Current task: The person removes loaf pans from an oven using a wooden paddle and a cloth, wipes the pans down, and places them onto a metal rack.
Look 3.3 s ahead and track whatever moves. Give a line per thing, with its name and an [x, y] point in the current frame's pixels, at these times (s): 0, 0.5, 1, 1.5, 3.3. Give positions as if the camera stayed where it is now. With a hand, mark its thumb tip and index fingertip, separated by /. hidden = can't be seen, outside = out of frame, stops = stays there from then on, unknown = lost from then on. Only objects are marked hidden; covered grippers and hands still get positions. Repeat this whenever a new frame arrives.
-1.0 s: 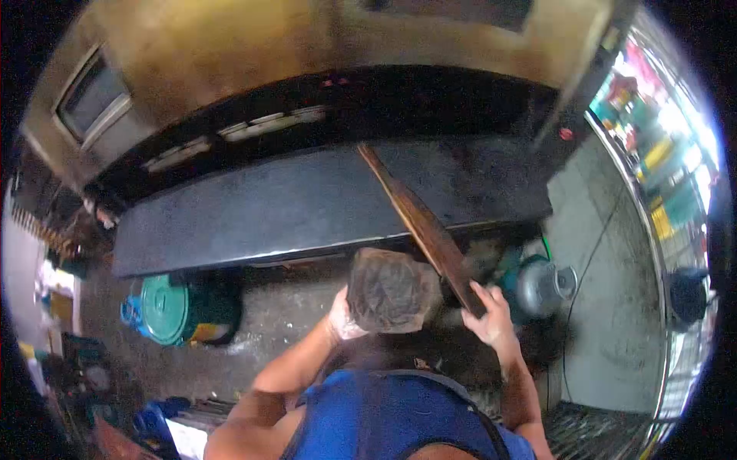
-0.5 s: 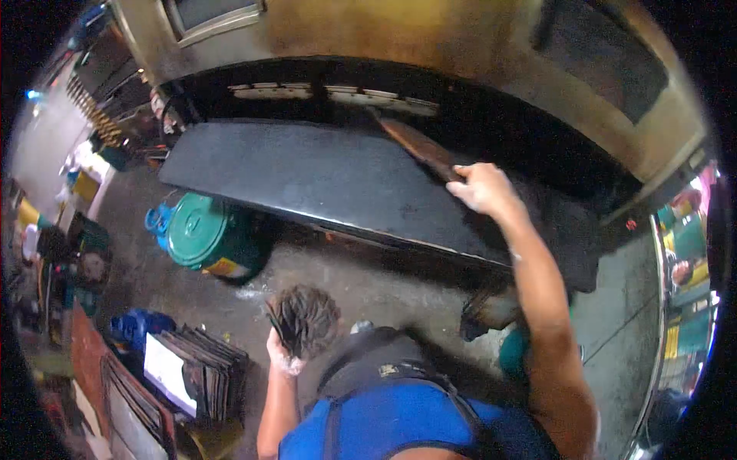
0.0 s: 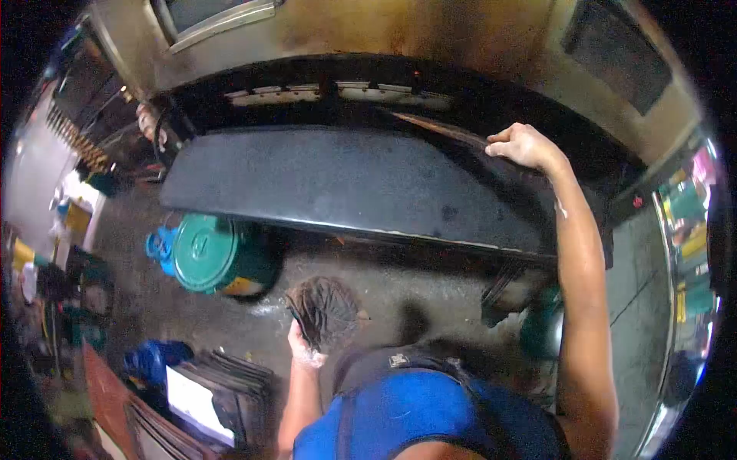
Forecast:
wooden paddle: [447, 131] [419, 165] [409, 135] [407, 129] [452, 154]
folded dark brown cloth: [322, 312] [249, 272] [267, 255] [249, 284] [327, 92]
left hand: [296, 309]/[316, 292] [227, 273]/[248, 258] [245, 250]/[269, 242] [224, 285]/[245, 269] [338, 72]/[345, 78]
right hand: [490, 149]/[490, 140] [446, 225]/[462, 207] [419, 164]/[434, 153] [405, 145]/[414, 137] [468, 210]/[474, 191]

